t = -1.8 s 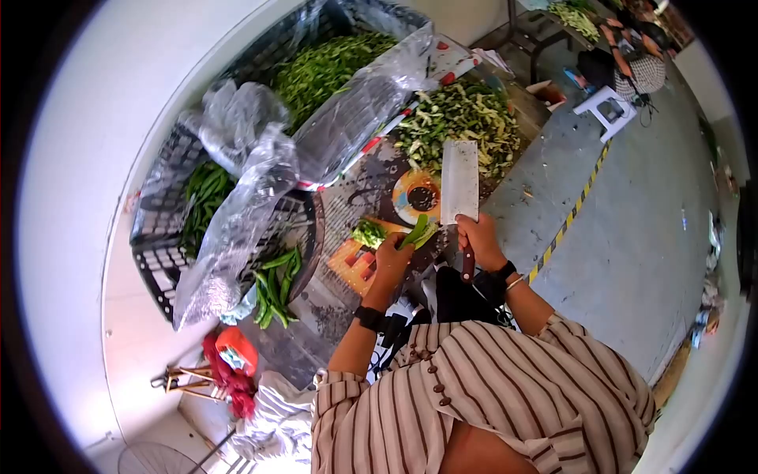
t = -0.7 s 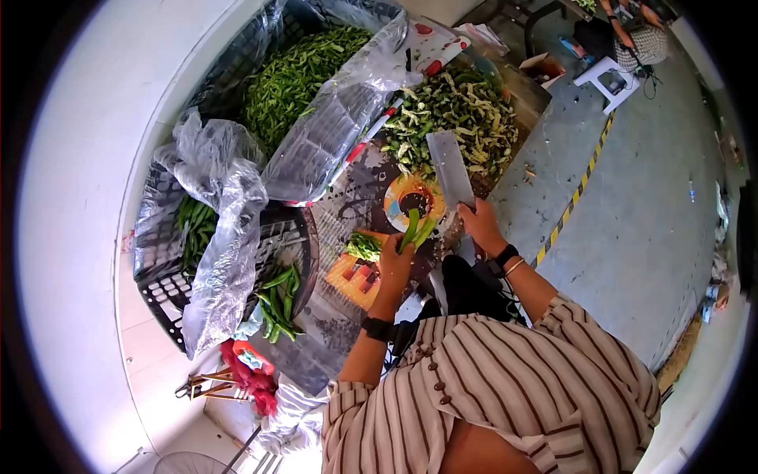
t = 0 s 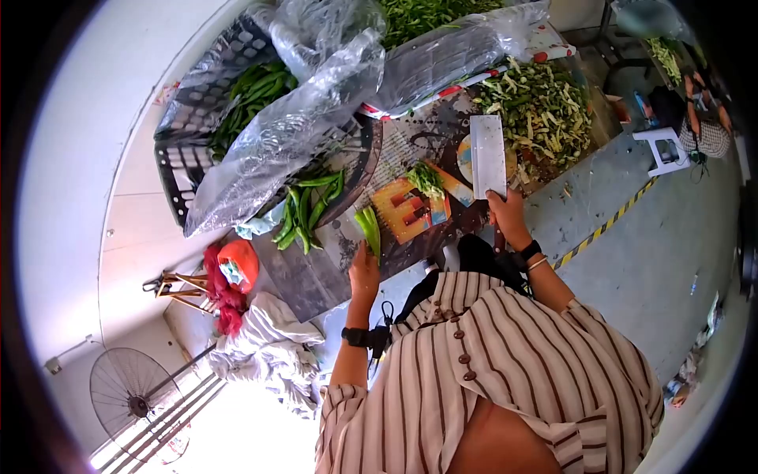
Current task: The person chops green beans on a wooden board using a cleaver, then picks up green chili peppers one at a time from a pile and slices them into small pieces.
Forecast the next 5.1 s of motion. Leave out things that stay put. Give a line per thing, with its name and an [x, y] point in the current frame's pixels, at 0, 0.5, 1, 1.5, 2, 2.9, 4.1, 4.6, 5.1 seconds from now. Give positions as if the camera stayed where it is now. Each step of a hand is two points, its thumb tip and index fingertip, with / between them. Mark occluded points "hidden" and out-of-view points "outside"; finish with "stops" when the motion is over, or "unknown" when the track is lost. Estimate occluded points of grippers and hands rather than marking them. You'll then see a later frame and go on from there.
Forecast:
steel cleaver: [488, 164] [489, 175] [491, 175] [476, 178] [421, 210] [406, 214] [410, 212] stops
split light green chili pepper: [370, 230] [369, 237] [389, 242] [399, 229] [396, 228] [395, 235] [395, 235] [398, 233] [401, 230]
left hand: [372, 256]/[361, 241] [360, 241]/[368, 221] [378, 241]/[380, 230] [392, 239]/[390, 225] [392, 234]/[395, 224] [396, 238]/[396, 230] [385, 246]/[381, 232] [386, 239]/[388, 229] [393, 236]/[397, 226]
right hand: [489, 192]/[489, 201] [489, 205]/[489, 213] [492, 205]/[491, 212] [484, 211]/[485, 221] [441, 236]/[450, 231] [429, 231]/[437, 227] stops

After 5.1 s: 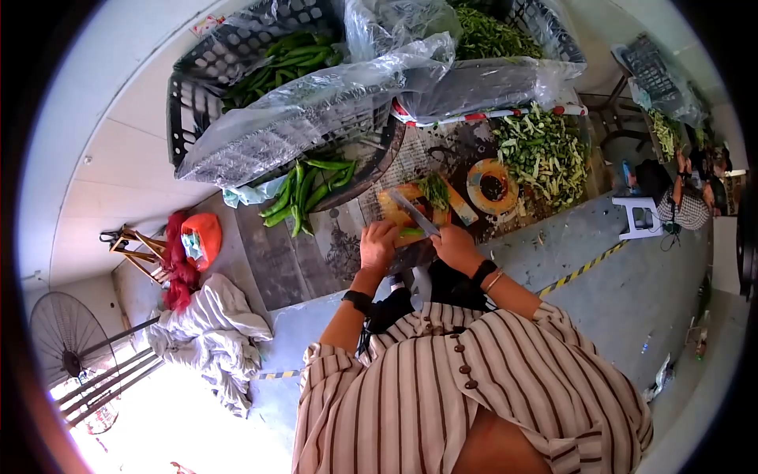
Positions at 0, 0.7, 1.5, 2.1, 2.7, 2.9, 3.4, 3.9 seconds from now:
split light green chili pepper: [403, 233] [403, 236] [395, 233] [394, 232] [393, 232] [392, 233] stops
right hand: [430, 238]/[442, 241] [432, 237]/[443, 241] [430, 234]/[440, 238] [425, 239]/[431, 238] [421, 229]/[427, 231] [426, 236]/[434, 237] [420, 239]/[428, 241] [422, 242]/[431, 244]

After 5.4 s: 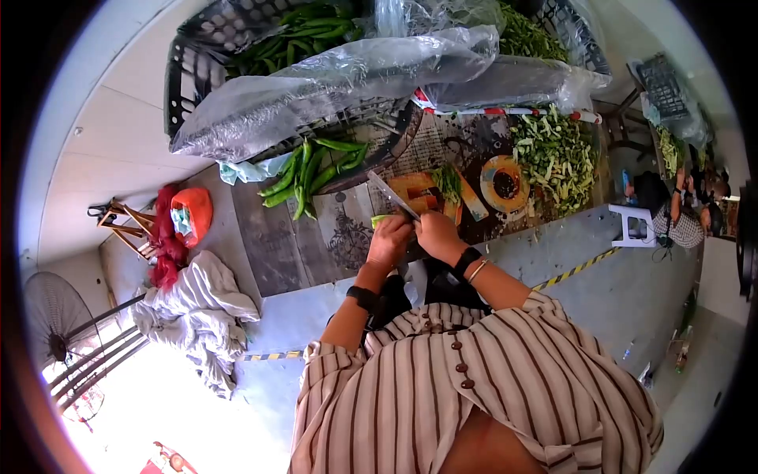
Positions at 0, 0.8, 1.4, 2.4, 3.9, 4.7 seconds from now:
steel cleaver: [396, 198] [409, 205] [394, 202] [395, 195] [408, 191] [403, 213]
split light green chili pepper: [386, 222] [402, 223] stops
left hand: [408, 233]/[411, 227] [397, 228]/[400, 220] [396, 231]/[400, 225] [397, 226]/[399, 219] [397, 228]/[397, 223] [396, 228]/[395, 224]
right hand: [415, 223]/[422, 228] [428, 233]/[436, 233] [417, 230]/[424, 232] [414, 221]/[423, 225] [426, 216]/[435, 220] [426, 238]/[436, 243]

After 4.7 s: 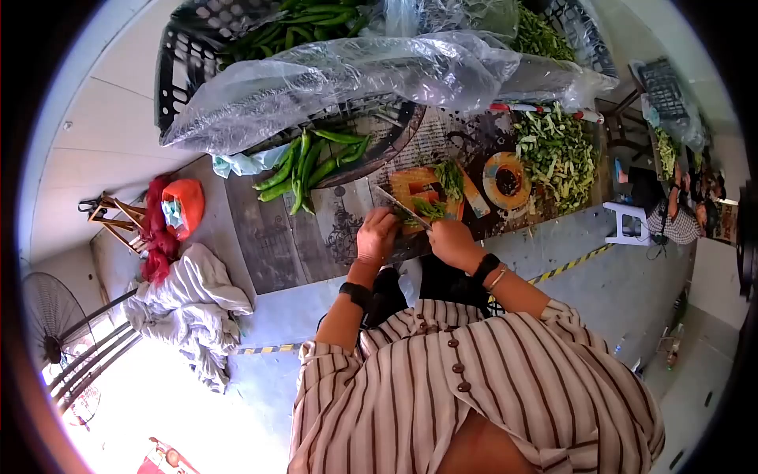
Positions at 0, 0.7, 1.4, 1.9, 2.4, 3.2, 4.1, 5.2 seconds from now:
steel cleaver: [405, 209] [402, 209] [400, 210] [398, 212] [397, 193] [373, 192] [382, 207] [384, 198]
split light green chili pepper: [403, 222] [401, 221] [399, 220] [394, 219] stops
right hand: [428, 235]/[437, 240] [426, 236]/[434, 241] [424, 234]/[432, 237] [426, 238]/[432, 242] [418, 221]/[426, 224] [400, 219]/[407, 221] [405, 232]/[415, 235] [407, 226]/[417, 228]

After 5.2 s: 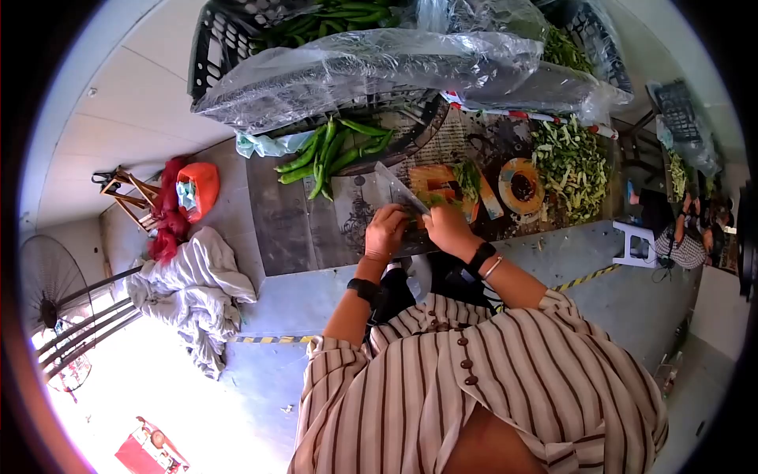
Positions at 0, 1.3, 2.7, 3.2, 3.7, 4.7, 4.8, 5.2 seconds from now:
steel cleaver: [403, 191] [404, 208] [398, 180] [411, 226] [463, 183] [443, 210] stops
left hand: [404, 223]/[405, 217] [400, 223]/[401, 219] [399, 224]/[401, 219] [380, 218]/[382, 210] [355, 232]/[353, 225] [358, 161]/[359, 137] [365, 146]/[368, 122] [358, 135]/[360, 126]
right hand: [423, 220]/[432, 223] [420, 229]/[429, 231] [413, 211]/[420, 215] [435, 250]/[443, 253] [472, 214]/[477, 221] [459, 239]/[466, 242] stops

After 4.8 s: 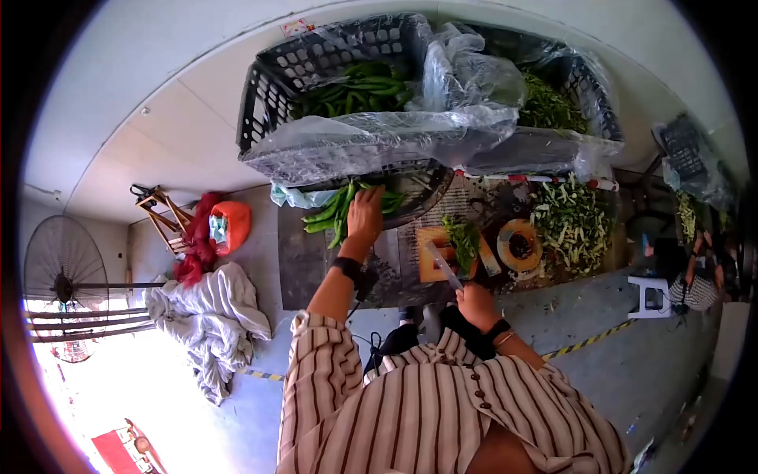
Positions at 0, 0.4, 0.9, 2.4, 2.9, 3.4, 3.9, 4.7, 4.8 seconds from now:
steel cleaver: [444, 265] [445, 267] [446, 266] [430, 265] [421, 246] [495, 249] [534, 267] [464, 272] [452, 278]
dark green chili pepper: hidden [369, 188] [385, 234] [420, 272] [421, 270] [396, 274] [401, 270] [408, 263] [410, 262]
left hand: [378, 206]/[381, 186] [373, 197]/[376, 189] [402, 242]/[396, 239] [417, 278]/[415, 272] [416, 278]/[415, 271] [439, 266]/[448, 252] [516, 232]/[521, 214] [406, 271]/[403, 258] [405, 270]/[403, 259]
right hand: [456, 292]/[463, 295] [457, 291]/[463, 293] [457, 291]/[463, 295] [449, 291]/[451, 294] [434, 273]/[441, 276] [495, 276]/[497, 283] [526, 291]/[525, 299] [468, 294]/[473, 311] [457, 296]/[462, 311]

